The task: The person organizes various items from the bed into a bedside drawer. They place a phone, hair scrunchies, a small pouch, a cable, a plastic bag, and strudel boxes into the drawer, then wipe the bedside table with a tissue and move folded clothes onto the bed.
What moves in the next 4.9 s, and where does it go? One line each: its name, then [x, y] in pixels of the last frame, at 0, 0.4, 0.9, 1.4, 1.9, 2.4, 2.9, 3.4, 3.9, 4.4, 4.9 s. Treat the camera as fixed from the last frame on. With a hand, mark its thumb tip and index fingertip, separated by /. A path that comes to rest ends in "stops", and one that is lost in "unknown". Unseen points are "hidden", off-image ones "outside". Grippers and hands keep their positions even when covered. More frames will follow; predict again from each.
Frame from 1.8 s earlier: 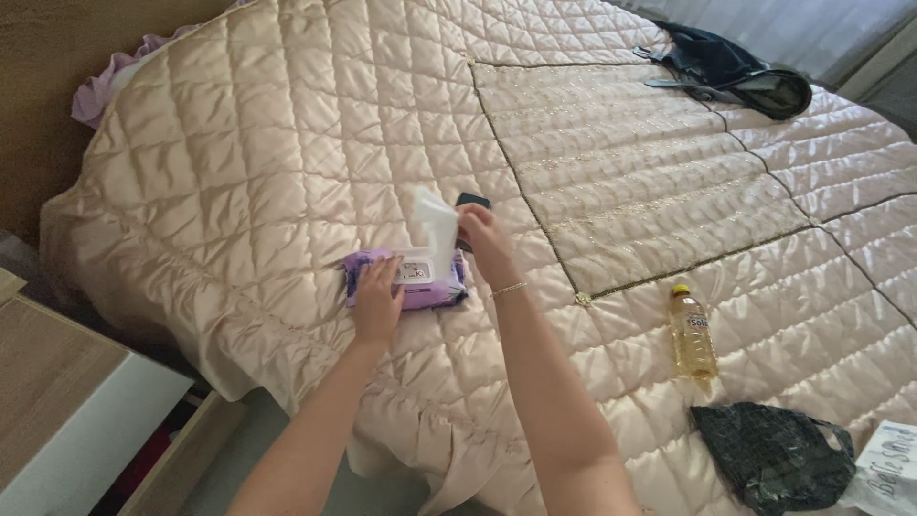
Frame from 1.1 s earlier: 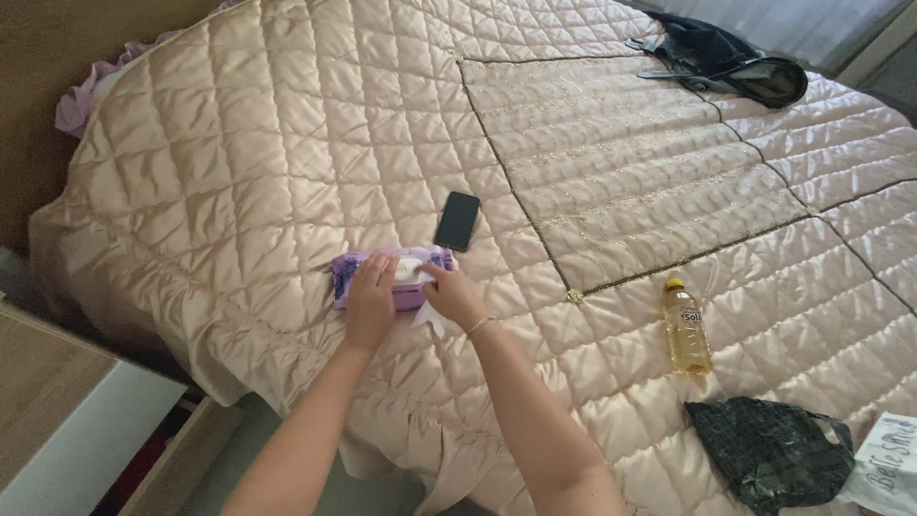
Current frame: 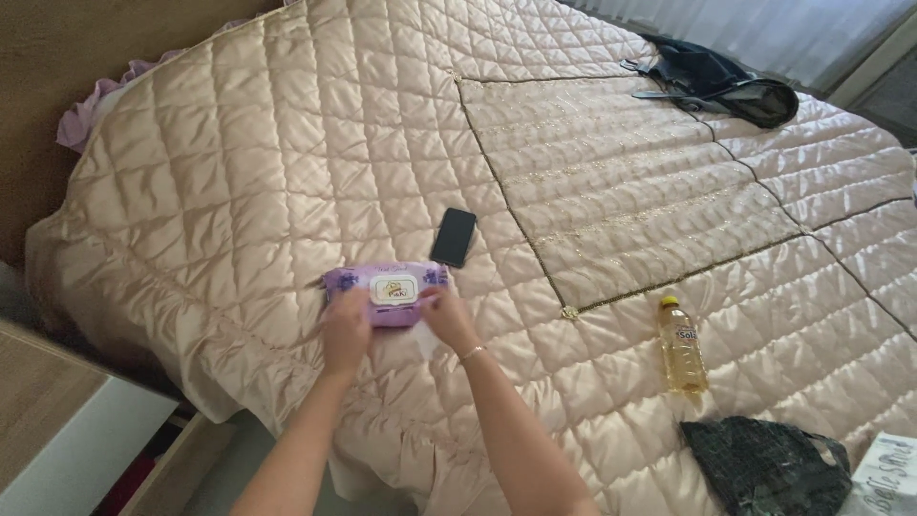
purple wet wipes pack: [385, 292] [384, 293] [450, 306] [514, 334] [526, 336] [526, 336] [526, 336] [526, 336] hidden hidden hidden
white wet wipe: [427, 337] [427, 339] [493, 341] [559, 366] [453, 410] [223, 466] [163, 497] outside outside outside outside
wooden bottom drawer: [179, 467] [179, 467] [179, 467] [179, 467] [179, 467] [179, 467] outside outside outside outside outside
left hand: [363, 307]/[370, 291] [351, 307]/[322, 292] [423, 334]/[399, 312] [485, 368]/[459, 334] [404, 407]/[411, 390] [171, 476]/[181, 462] outside outside outside outside outside
right hand: [422, 302]/[420, 293] [411, 307]/[424, 316] [491, 311]/[501, 311] [569, 337]/[586, 340] [455, 381]/[457, 364] [213, 437]/[222, 431] [157, 478]/[163, 462] [124, 499]/[129, 469] [108, 508]/[119, 495] outside outside

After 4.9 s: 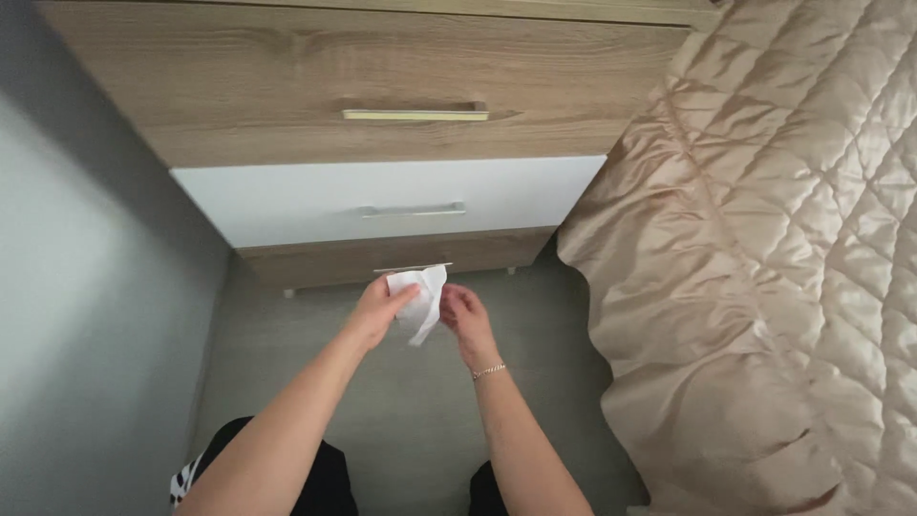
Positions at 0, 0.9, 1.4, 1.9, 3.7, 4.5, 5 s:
white wet wipe: [420, 300] [372, 349] [387, 349] [415, 347] [337, 35] [313, 17] [509, 12]
left hand: [418, 287]/[414, 284] [383, 306]/[381, 314] [397, 316]/[377, 333] [395, 303]/[394, 314] [359, 265]/[369, 259] [368, 255]/[379, 250] [326, 15]/outside
right hand: [448, 295]/[444, 289] [443, 328]/[426, 323] [403, 349]/[404, 335] [476, 338]/[452, 322] [352, 13]/outside [356, 13]/outside [516, 8]/outside

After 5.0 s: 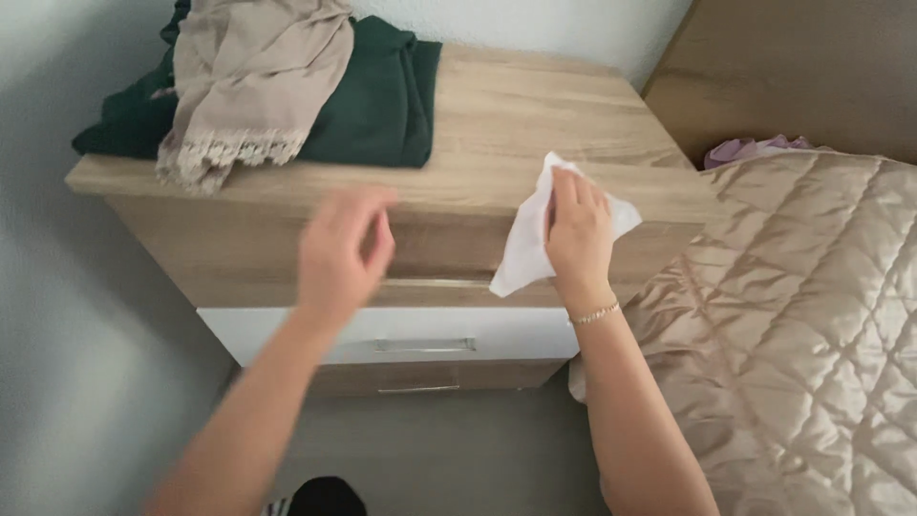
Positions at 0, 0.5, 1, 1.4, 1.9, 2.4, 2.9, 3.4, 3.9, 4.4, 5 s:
white wet wipe: [552, 226] [536, 176] [553, 170] stops
pile of dark green and beige clothes: [272, 93] [272, 93] [272, 93] [272, 93] [272, 93] [272, 93] [296, 98] [302, 84] [319, 90] [327, 113] [361, 84]
left hand: [383, 219]/[396, 201] [394, 170]/[389, 131] [403, 171]/[400, 134] [391, 162]/[392, 120] [391, 152]/[391, 118] [111, 148]/[140, 208] [121, 6]/[133, 121] [263, 10]/[225, 62] [392, 140]/[384, 134] [242, 65]/[248, 120] outside
right hand: [553, 197]/[554, 176] [510, 163]/[504, 144] [411, 122]/[420, 103] [410, 115]/[413, 95] [412, 107]/[411, 88] [421, 100]/[422, 97] [391, 66]/[424, 111] [355, 68]/[379, 95] [344, 24]/[370, 97] [357, 76]/[374, 92] [371, 96]/[386, 109]

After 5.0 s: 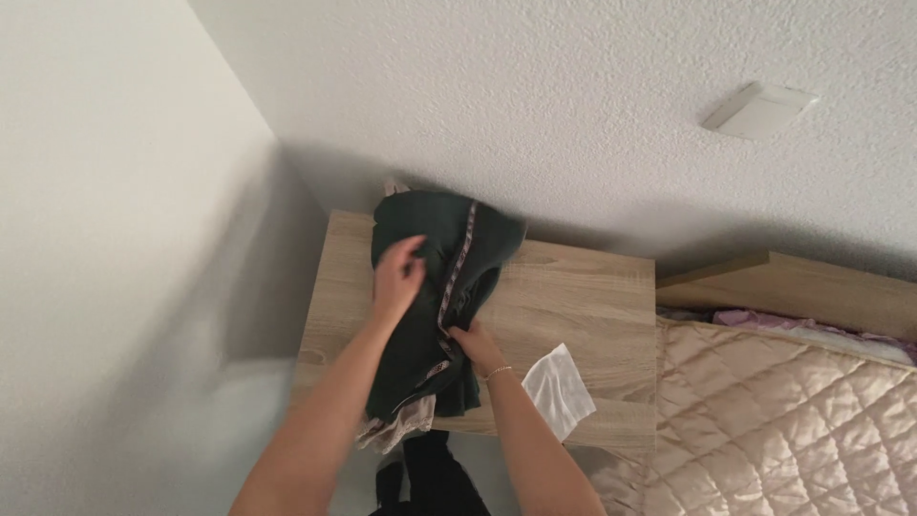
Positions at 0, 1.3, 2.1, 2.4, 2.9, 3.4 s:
pile of dark green and beige clothes: [437, 301] [445, 368] [720, 428] [830, 445] outside [814, 362]
left hand: [420, 265]/[419, 239] [441, 396]/[420, 365] [794, 464]/[722, 415] outside/[841, 425] outside [759, 392]/[775, 374]
right hand: [442, 326]/[452, 303] [476, 387]/[485, 367] [780, 445]/[747, 424] [882, 470]/[843, 450] outside [807, 384]/[800, 396]

